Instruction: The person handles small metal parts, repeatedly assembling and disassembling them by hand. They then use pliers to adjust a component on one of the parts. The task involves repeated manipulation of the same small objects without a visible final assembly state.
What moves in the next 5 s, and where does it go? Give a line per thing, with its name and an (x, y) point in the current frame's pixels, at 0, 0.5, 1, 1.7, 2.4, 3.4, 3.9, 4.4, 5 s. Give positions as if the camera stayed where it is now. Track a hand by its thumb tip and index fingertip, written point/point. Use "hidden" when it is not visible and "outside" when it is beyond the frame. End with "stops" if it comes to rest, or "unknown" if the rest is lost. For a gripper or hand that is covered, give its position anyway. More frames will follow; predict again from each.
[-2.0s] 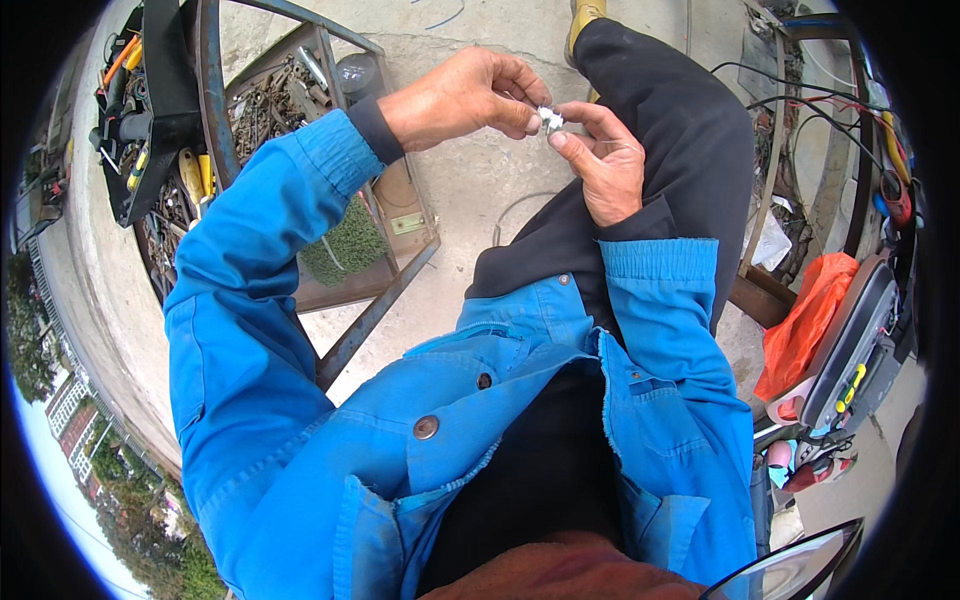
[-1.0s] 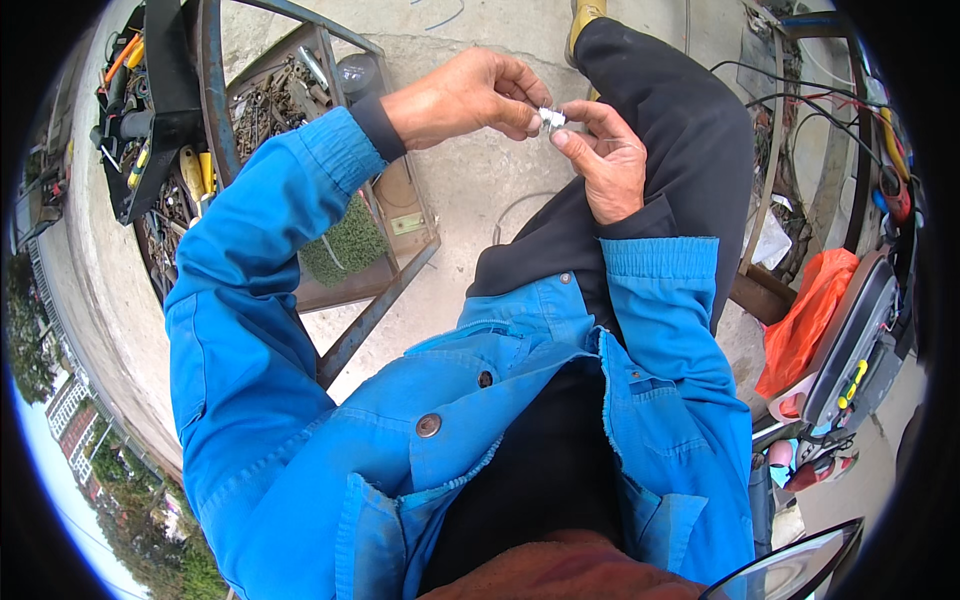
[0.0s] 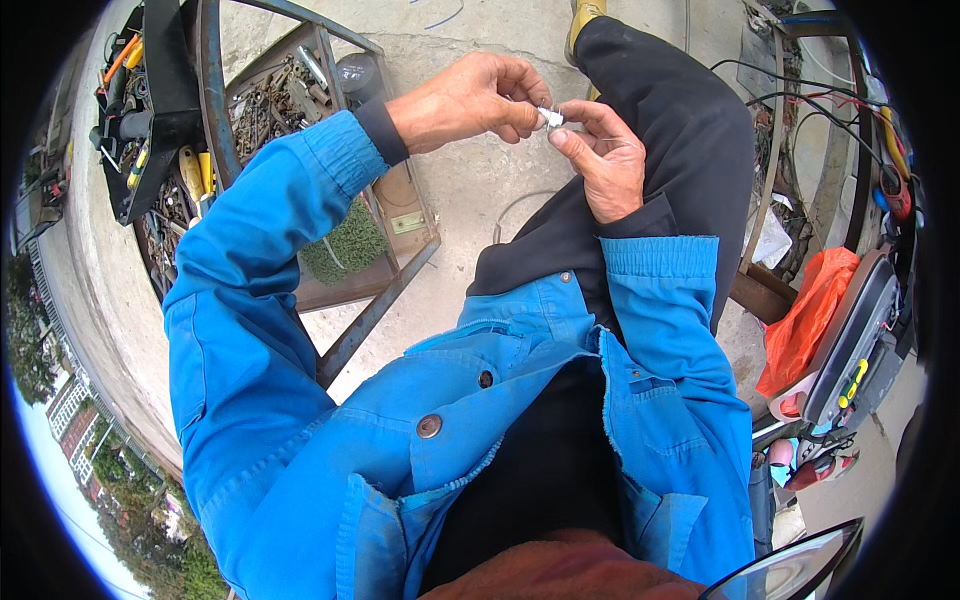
left hand: (538, 122)/(542, 111) (538, 120)/(543, 110) (541, 121)/(545, 110) (542, 124)/(551, 107) (542, 122)/(551, 111) (549, 124)/(550, 108) (549, 129)/(557, 103) (550, 122)/(549, 105) (556, 111)/(552, 101)
right hand: (554, 136)/(560, 110) (555, 137)/(559, 109) (553, 135)/(558, 109) (556, 133)/(562, 109) (578, 136)/(567, 117) (553, 134)/(558, 117) (552, 135)/(553, 120) (549, 132)/(550, 119) (556, 126)/(546, 118)

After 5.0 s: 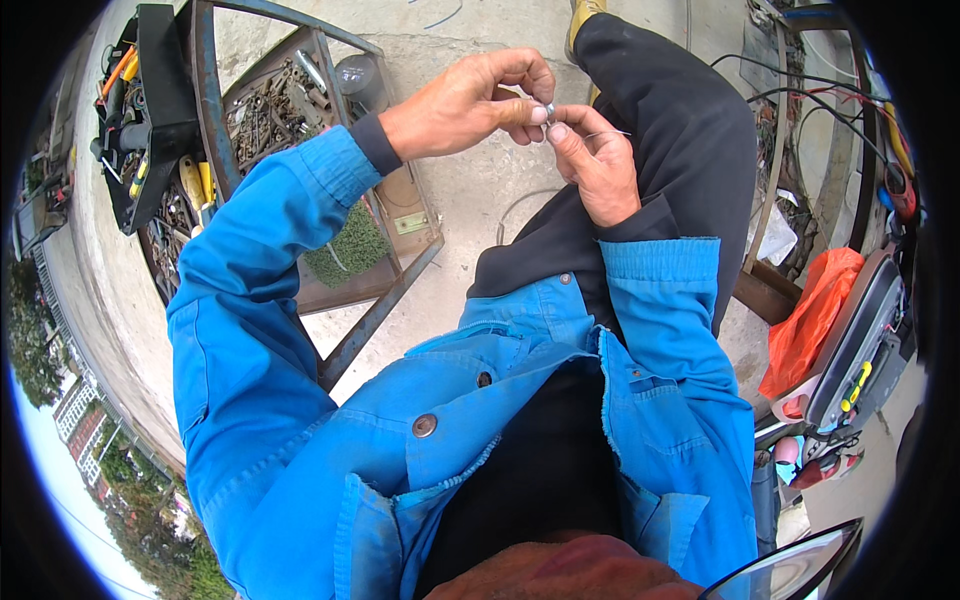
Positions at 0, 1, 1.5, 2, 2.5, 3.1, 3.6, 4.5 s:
small round metal thermostat with wire lead: (549, 112) (540, 109) (542, 113) (556, 123) (563, 129) (559, 144) (562, 135) (563, 119)
left hand: (551, 114)/(546, 103) (536, 107)/(531, 97) (542, 109)/(535, 101) (548, 123)/(548, 112) (545, 138)/(552, 122) (543, 148)/(555, 116) (542, 138)/(553, 123) (536, 119)/(549, 114)
right hand: (552, 129)/(543, 120) (889, 226)/(898, 232) (874, 229)/(884, 222) (882, 211)/(855, 171) (604, 129)/(585, 109) (572, 132)/(571, 128) (584, 136)/(573, 119) (540, 144)/(567, 104)

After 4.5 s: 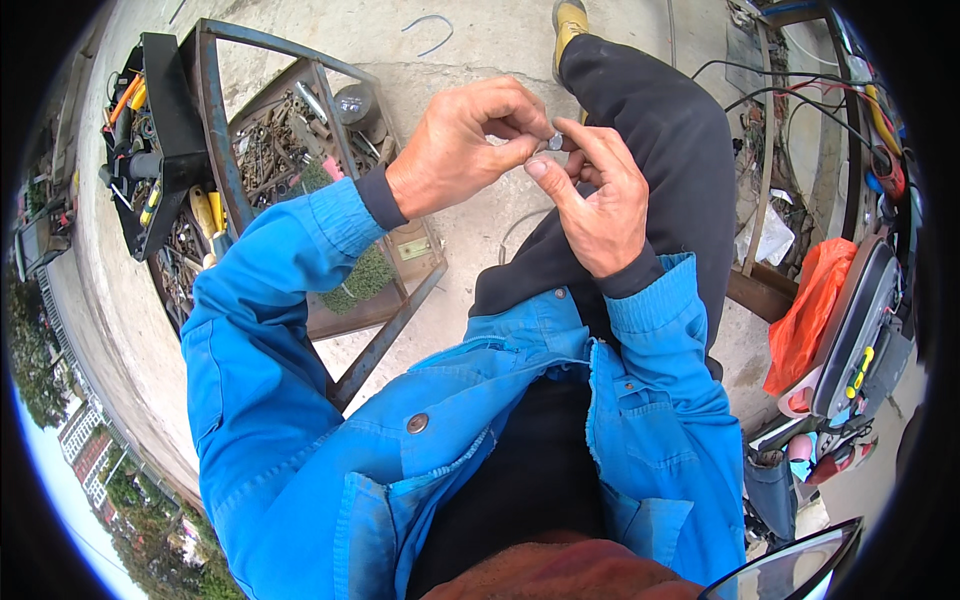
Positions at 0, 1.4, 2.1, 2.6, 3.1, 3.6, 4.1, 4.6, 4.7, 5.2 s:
left hand: (528, 144)/(540, 138) (531, 135)/(533, 120) (537, 143)/(538, 124) (534, 135)/(537, 118) (537, 134)/(541, 113) (537, 126)/(547, 112) (545, 147)/(547, 124) (542, 157)/(541, 128) (542, 158)/(542, 128) (545, 156)/(551, 130)
right hand: (533, 168)/(556, 127) (550, 168)/(557, 118) (558, 160)/(558, 119) (559, 157)/(563, 123) (555, 154)/(558, 109) (561, 152)/(555, 115) (558, 156)/(550, 120) (553, 164)/(545, 122) (552, 163)/(549, 120) (561, 157)/(571, 129)

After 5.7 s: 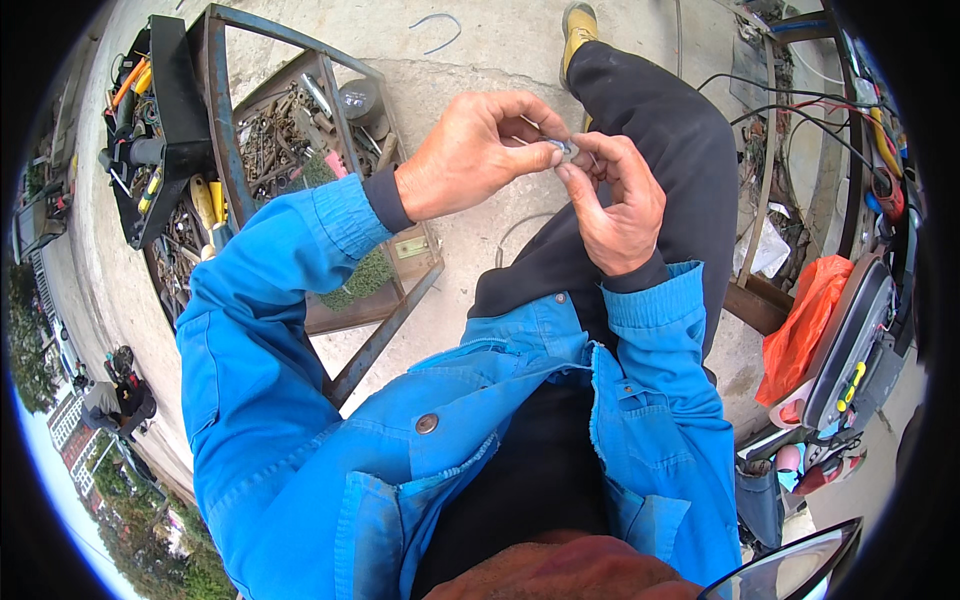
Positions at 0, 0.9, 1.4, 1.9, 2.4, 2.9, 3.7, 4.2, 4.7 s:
small round metal thermostat with wire lead: (562, 148) (562, 140) (559, 145) (547, 135) (542, 138) (542, 125) (552, 136) (561, 141) (559, 139)
left hand: (556, 158)/(561, 135) (556, 155)/(561, 130) (555, 160)/(565, 132) (541, 153)/(550, 126) (535, 157)/(544, 130) (535, 142)/(547, 120) (550, 152)/(562, 136) stops
right hand: (564, 170)/(577, 144) (580, 156)/(587, 145) (579, 156)/(587, 148) (577, 158)/(584, 150) (568, 164)/(575, 162) (573, 165)/(578, 147) (575, 164)/(584, 155) (579, 157)/(588, 154) (579, 157)/(589, 154)

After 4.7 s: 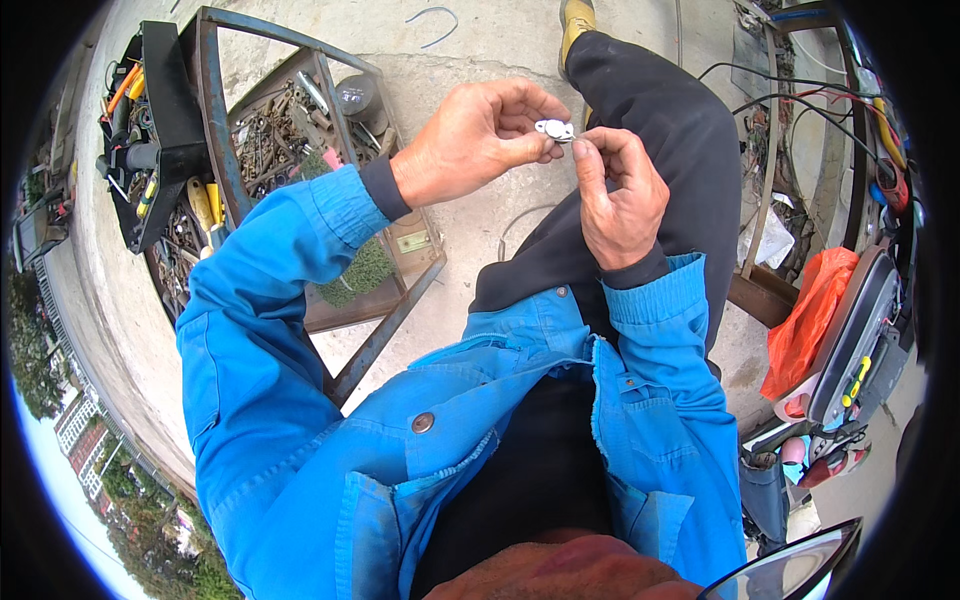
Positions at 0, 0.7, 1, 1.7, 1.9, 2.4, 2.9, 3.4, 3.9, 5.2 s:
small round metal thermostat with wire lead: (557, 130) (562, 137) (563, 139) (556, 140) (560, 138) (547, 127) (541, 130) (539, 128) (518, 121) (536, 129)
red and black handled pliers: hidden hidden hidden hidden hidden hidden hidden hidden (881, 450) (865, 431)
left hand: (548, 146)/(561, 121) (543, 145)/(563, 118) (547, 138)/(566, 119) (545, 138)/(566, 121) (547, 149)/(569, 126) (539, 144)/(552, 116) (537, 148)/(546, 123) (531, 144)/(541, 119) (517, 124)/(527, 108) (535, 130)/(550, 119)
right hand: (577, 148)/(587, 145) (573, 152)/(582, 149) (575, 151)/(584, 148) (571, 154)/(578, 155) (571, 152)/(576, 154) (573, 152)/(565, 146) (568, 160)/(572, 149) (548, 178)/(555, 156) (751, 303)/(799, 294) (870, 440)/(872, 427)

